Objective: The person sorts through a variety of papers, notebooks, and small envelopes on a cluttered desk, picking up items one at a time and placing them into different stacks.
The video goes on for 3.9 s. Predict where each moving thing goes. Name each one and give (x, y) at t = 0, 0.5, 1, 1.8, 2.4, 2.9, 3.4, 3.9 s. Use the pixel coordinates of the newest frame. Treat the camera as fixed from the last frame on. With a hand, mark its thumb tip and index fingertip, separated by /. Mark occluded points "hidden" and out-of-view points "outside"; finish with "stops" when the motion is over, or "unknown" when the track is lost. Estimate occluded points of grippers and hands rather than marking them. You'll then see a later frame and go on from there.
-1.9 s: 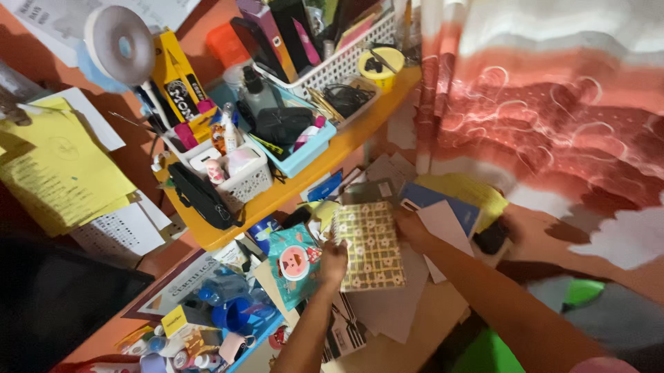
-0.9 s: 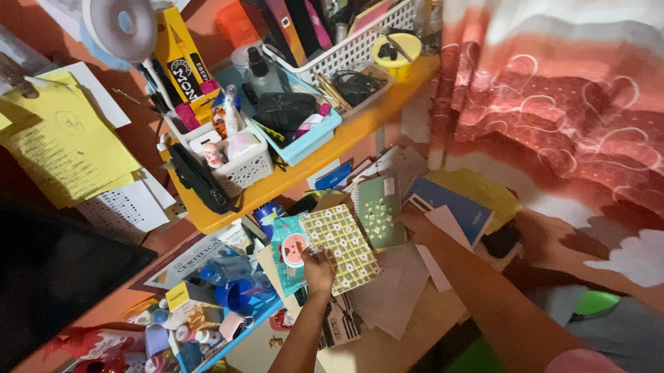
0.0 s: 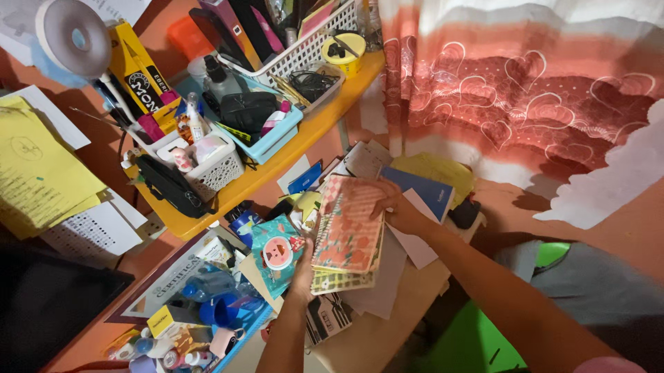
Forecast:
yellow-green plaid floral notebook: (342, 280) (356, 281) hidden hidden hidden hidden hidden hidden
orange floral spiral notebook: (349, 224) (359, 231) (355, 250) (362, 258) (363, 258) stops
pink diamond-pattern notebook: hidden hidden (344, 195) (341, 203) (339, 204) (328, 208) (324, 192) (358, 237)
left hand: (308, 240)/(319, 242) (340, 245)/(319, 220) (338, 245)/(332, 254) (345, 252)/(336, 261) (344, 255)/(336, 262) (346, 260)/(338, 264) stops
right hand: (387, 217)/(375, 221) (364, 221)/(367, 207) (414, 192)/(428, 180) (355, 216)/(357, 204) (358, 215)/(360, 210) (348, 206)/(350, 206) (342, 195)/(344, 193) (352, 223)/(350, 226)

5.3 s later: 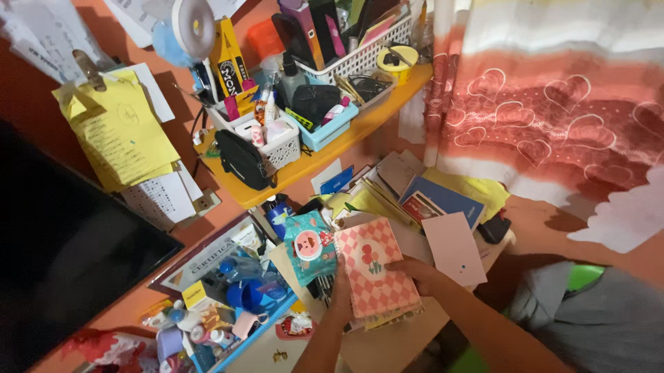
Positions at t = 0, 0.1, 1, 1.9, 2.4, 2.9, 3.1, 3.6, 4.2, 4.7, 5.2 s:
pink diamond-pattern notebook: (376, 267) (375, 269) (368, 288) (410, 313) (416, 316) (365, 269) (334, 259) (326, 247) (331, 248) (369, 233) (360, 257)
black-and-white striped box: (325, 288) (325, 288) (325, 288) (340, 286) (344, 295) (304, 310) (281, 290) (283, 264) (292, 264) (301, 259) (303, 255)
left hand: (340, 259)/(358, 257) (341, 261)/(355, 262) (347, 287)/(348, 286) (364, 316)/(341, 286) (359, 308)/(350, 306) (297, 331)/(306, 320) (279, 303)/(288, 298) (286, 276)/(292, 275) (292, 273)/(297, 275) (305, 268)/(309, 274) (321, 265)/(298, 253)
right hand: (387, 266)/(383, 262) (385, 268)/(383, 263) (375, 282)/(372, 274) (412, 298)/(404, 292) (416, 302)/(407, 299) (372, 258)/(375, 259) (341, 247)/(344, 256) (329, 242)/(336, 244) (333, 240)/(343, 242) (374, 228)/(382, 236) (368, 248)/(376, 250)

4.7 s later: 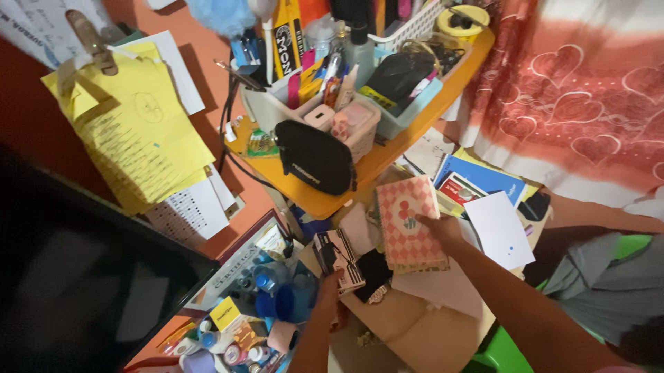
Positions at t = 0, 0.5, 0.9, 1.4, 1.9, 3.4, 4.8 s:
pink diamond-pattern notebook: (411, 224) (404, 251) (408, 253) (407, 254) (408, 256) (404, 253) (389, 236)
left hand: (343, 268)/(343, 273) (360, 263)/(331, 252) (391, 277)/(361, 258) (428, 277)/(398, 258) (439, 274)/(409, 256) (412, 275)/(385, 263) (376, 254)/(365, 239)
right hand: (418, 218)/(425, 225) (413, 241)/(418, 241) (435, 257)/(443, 237) (468, 265)/(475, 248) (481, 259)/(485, 245) (462, 258)/(467, 243) (414, 250)/(414, 229)

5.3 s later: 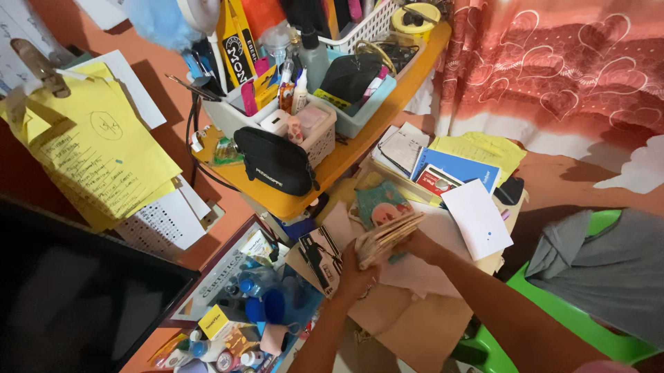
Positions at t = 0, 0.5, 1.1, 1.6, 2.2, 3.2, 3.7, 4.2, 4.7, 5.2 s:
pink diamond-pattern notebook: (388, 238) (389, 241) (389, 243) (382, 242) (367, 258) (375, 265) stops
black-and-white striped box: (322, 259) (328, 255) (319, 252) (310, 255) (314, 255) (321, 274) stops
left hand: (376, 267)/(362, 240) (336, 266)/(323, 255) (352, 277)/(335, 247) (326, 287)/(329, 276) (346, 277)/(334, 252) (539, 343)/(521, 319) (521, 342)/(509, 322) (481, 347)/(469, 326) (465, 361)/(456, 345) (448, 359)/(441, 336)
right hand: (392, 249)/(386, 228) (398, 248)/(392, 239) (400, 249)/(394, 240) (390, 244)/(386, 238) (390, 248)/(391, 239) (542, 310)/(533, 282) (547, 310)/(537, 280) (518, 310)/(509, 281) (488, 321)/(478, 288) (471, 327)/(462, 294)

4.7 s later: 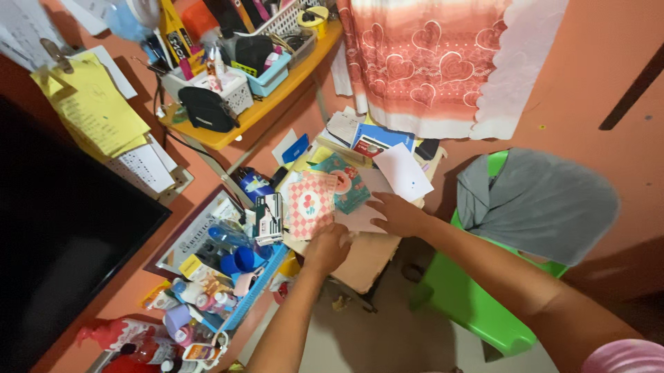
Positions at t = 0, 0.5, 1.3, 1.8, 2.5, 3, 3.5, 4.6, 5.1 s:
teal wet wipes pack: (342, 182) (342, 182) (342, 182) (343, 189) (377, 211) stops
left hand: (349, 242)/(344, 234) (342, 247)/(338, 233) (353, 196)/(347, 183) (353, 188)/(343, 173) (341, 205)/(334, 183) (338, 203)/(331, 187) (347, 202)/(336, 183) (347, 207)/(332, 182) (336, 210)/(320, 188)
right hand: (374, 222)/(368, 202) (363, 229)/(358, 209) (370, 180)/(361, 164) (358, 169)/(351, 157) (348, 185)/(340, 177) (352, 188)/(344, 179) (360, 175)/(352, 165) (358, 172)/(348, 160) (352, 177)/(344, 163)

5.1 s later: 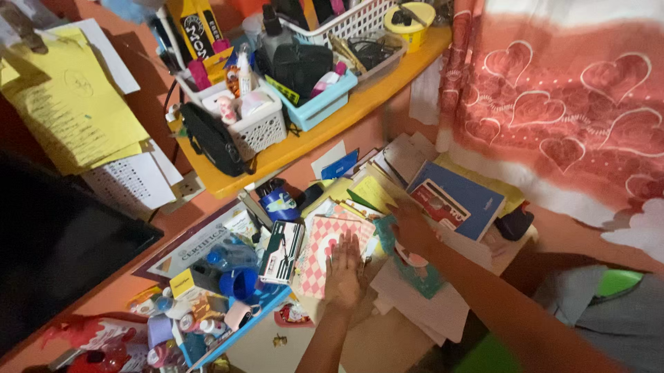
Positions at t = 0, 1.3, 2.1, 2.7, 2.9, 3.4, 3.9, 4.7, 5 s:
bundle of yellow papers and tan envelopes: (375, 192) (373, 200) (377, 199) (378, 197) (377, 196) (381, 179) (382, 182) (365, 198) (363, 208)
left hand: (364, 271)/(351, 238) (372, 240)/(351, 210) (369, 231)/(346, 203) (375, 232)/(353, 208) (374, 233)/(350, 209) (375, 225)/(352, 208) (370, 205)/(334, 201) (352, 207)/(346, 200) (352, 223)/(331, 208)
right hand: (397, 227)/(391, 206) (379, 198)/(373, 182) (384, 196)/(387, 181) (380, 198)/(381, 180) (381, 200)/(385, 183) (386, 173)/(389, 156) (392, 175)/(392, 159) (385, 191)/(379, 172) (381, 200)/(376, 179)

